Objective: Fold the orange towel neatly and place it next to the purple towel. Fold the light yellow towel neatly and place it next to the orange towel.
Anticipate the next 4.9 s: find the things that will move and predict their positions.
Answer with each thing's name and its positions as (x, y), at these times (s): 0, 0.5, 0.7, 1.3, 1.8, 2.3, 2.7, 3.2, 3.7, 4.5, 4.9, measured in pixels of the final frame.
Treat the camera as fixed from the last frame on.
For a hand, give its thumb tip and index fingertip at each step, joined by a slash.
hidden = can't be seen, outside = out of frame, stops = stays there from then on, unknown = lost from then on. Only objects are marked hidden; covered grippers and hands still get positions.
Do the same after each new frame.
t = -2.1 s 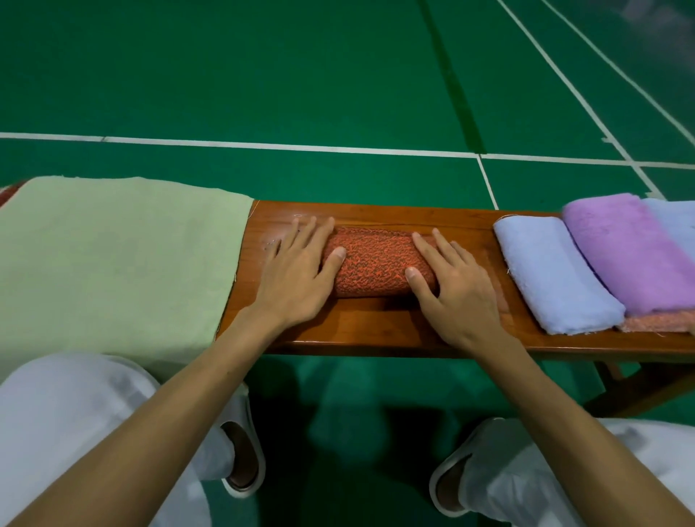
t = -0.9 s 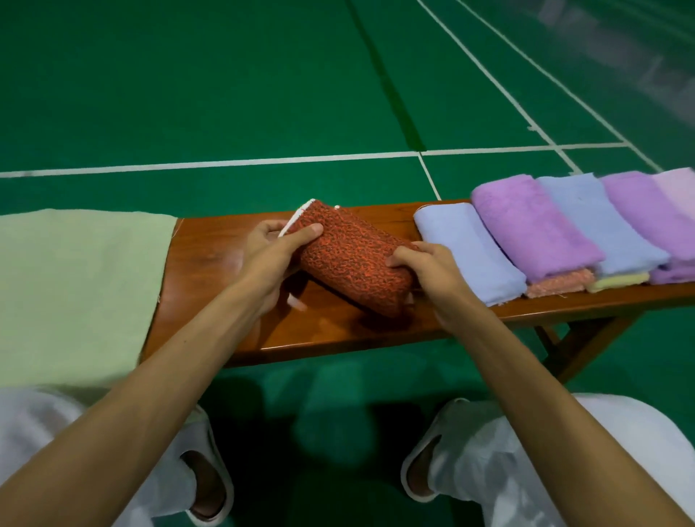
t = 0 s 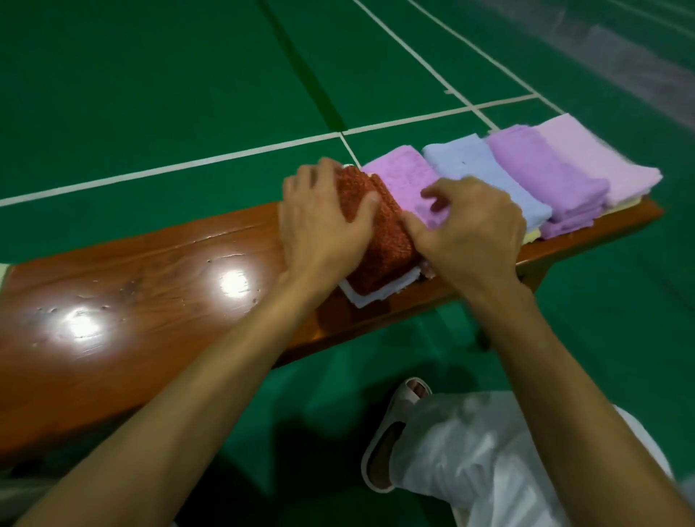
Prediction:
orange-brown speckled towel: (378, 230) (348, 216) stops
pale greenish-yellow towel: (3, 277) (3, 277) (3, 277) (3, 277) (3, 277) (3, 277) outside (106, 348) (172, 324) (187, 322) (181, 322)
left hand: (373, 192)/(341, 173) (386, 230)/(369, 189) (389, 229)/(371, 187) (253, 221)/(238, 162) outside outside outside outside (57, 300)/(42, 284) (23, 319)/outside (11, 318)/(9, 327)
right hand: (399, 200)/(426, 182) (383, 216)/(389, 179) (383, 211)/(387, 178) (244, 209)/(271, 161) outside outside outside (241, 226)/(228, 230) (247, 242)/(255, 194) (262, 255)/(282, 235) (262, 247)/(276, 258)

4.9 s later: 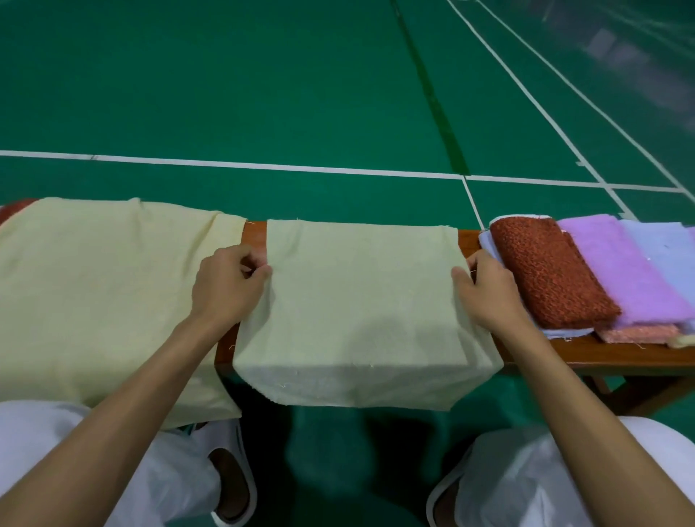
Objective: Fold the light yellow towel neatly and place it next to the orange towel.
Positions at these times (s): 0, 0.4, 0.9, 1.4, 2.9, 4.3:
pale greenish-yellow towel: (365, 306) (366, 304) (370, 304) (360, 292) (364, 303) (364, 303)
left hand: (268, 262)/(264, 268) (270, 281)/(277, 252) (251, 254)/(242, 243) (251, 213)/(251, 217) (298, 264)/(289, 282) (262, 263)/(243, 258)
right hand: (456, 267)/(465, 280) (463, 279)/(451, 254) (493, 264)/(489, 247) (463, 223)/(455, 221) (451, 328)/(450, 337) (451, 275)/(473, 273)

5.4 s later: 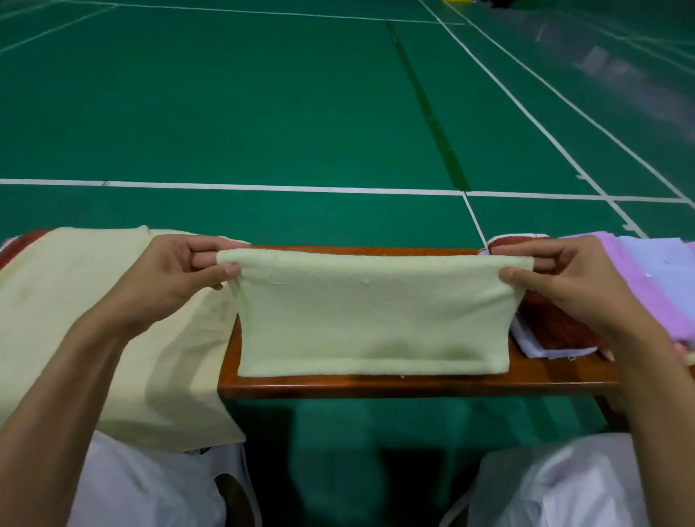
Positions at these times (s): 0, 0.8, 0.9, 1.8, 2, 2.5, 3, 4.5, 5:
pale greenish-yellow towel: (375, 311) (364, 272) (364, 313) (366, 319) (366, 319) (366, 319) (380, 315) (370, 327) (363, 315)
left hand: (238, 269)/(251, 248) (240, 286)/(245, 283) (251, 340)/(252, 323) (321, 298)/(314, 262) (306, 296)/(298, 261) (317, 295)/(305, 259) (392, 331)/(378, 287) (310, 288)/(295, 282) (363, 320)/(352, 276)
right hand: (504, 273)/(496, 252) (501, 281)/(490, 272) (506, 327)/(489, 314) (412, 299)/(427, 264) (432, 296)/(452, 263) (443, 287)/(476, 277) (464, 270)/(478, 265) (408, 282)/(429, 266) (373, 307)/(380, 266)

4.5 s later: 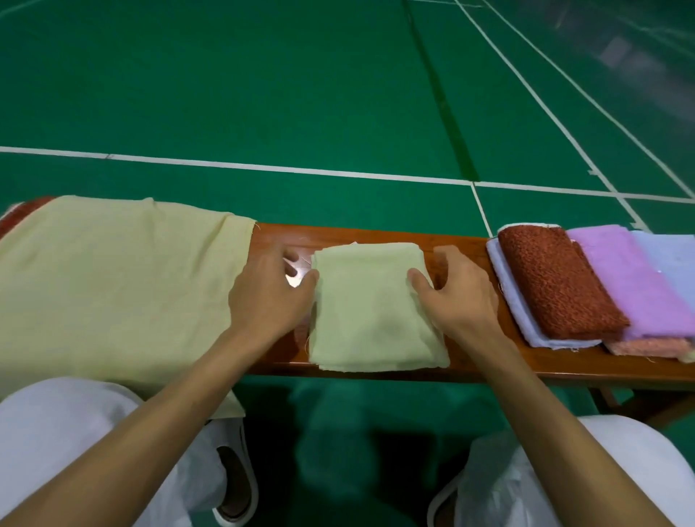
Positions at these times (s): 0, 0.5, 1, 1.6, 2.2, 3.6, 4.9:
pale greenish-yellow towel: (372, 308) (367, 295) (367, 295) (364, 319) (373, 300) (371, 292) (569, 233)
left hand: (314, 267)/(299, 260) (366, 301)/(356, 258) (359, 292)/(356, 251) (326, 373)/(341, 319) (328, 274)/(319, 303) (340, 281)/(320, 250) (517, 198)/(488, 167)
right hand: (413, 266)/(434, 251) (376, 289)/(385, 249) (384, 272)/(397, 237) (401, 383)/(397, 320) (422, 277)/(433, 310) (405, 294)/(412, 250) (614, 233)/(620, 219)

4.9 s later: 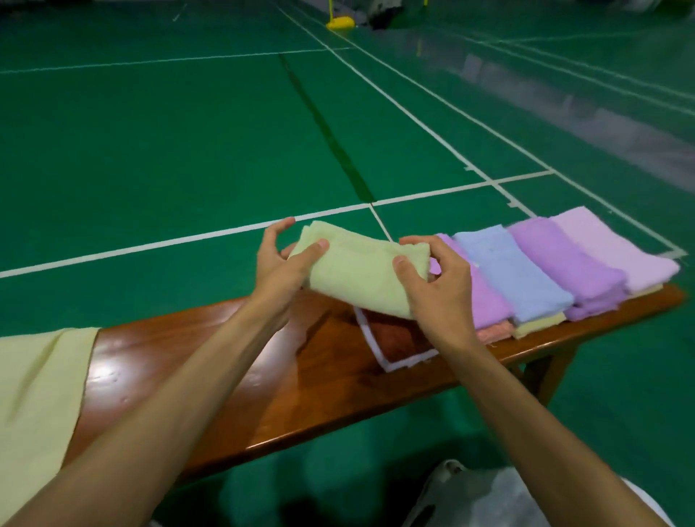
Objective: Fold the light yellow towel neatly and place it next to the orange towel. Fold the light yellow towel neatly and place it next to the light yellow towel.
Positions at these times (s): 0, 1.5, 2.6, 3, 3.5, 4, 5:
pale greenish-yellow towel: (362, 271) (618, 234) (613, 242) hidden hidden hidden hidden
light yellow towel: (33, 402) (33, 402) (33, 402) (33, 402) (33, 402) (33, 402) (99, 444)
left hand: (325, 244)/(299, 221) (609, 239)/(605, 222) (282, 285)/(266, 230) (53, 359)/(40, 297) outside outside (20, 375)/(25, 384)
right hand: (401, 258)/(402, 244) (639, 256)/(625, 237) (326, 271)/(337, 219) (125, 345)/(153, 273) outside (50, 399)/(58, 405) (285, 299)/(275, 304)

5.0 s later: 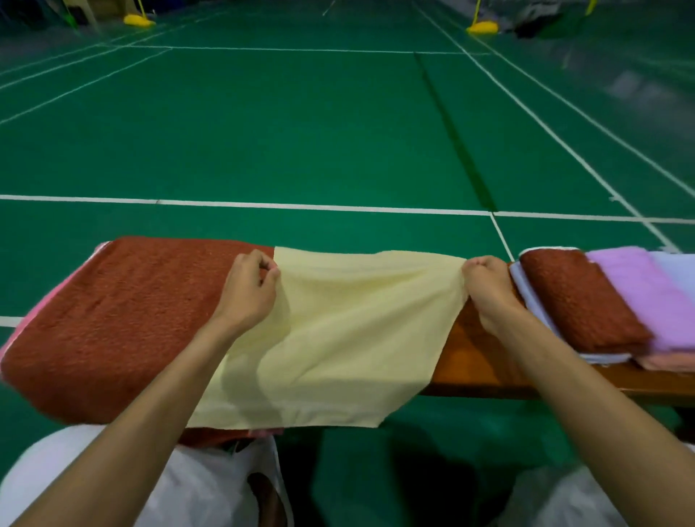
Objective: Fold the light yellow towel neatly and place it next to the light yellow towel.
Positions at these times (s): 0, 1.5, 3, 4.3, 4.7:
light yellow towel: (331, 331) (403, 331) (409, 327) (414, 259) (402, 312)
left hand: (273, 266)/(274, 274) (360, 322)/(339, 283) (315, 296)/(307, 290) (305, 266)/(314, 264) (297, 363)/(300, 363)
right hand: (471, 267)/(462, 269) (454, 316)/(462, 281) (522, 299)/(513, 289) (523, 261)/(522, 263) (512, 357)/(509, 364)

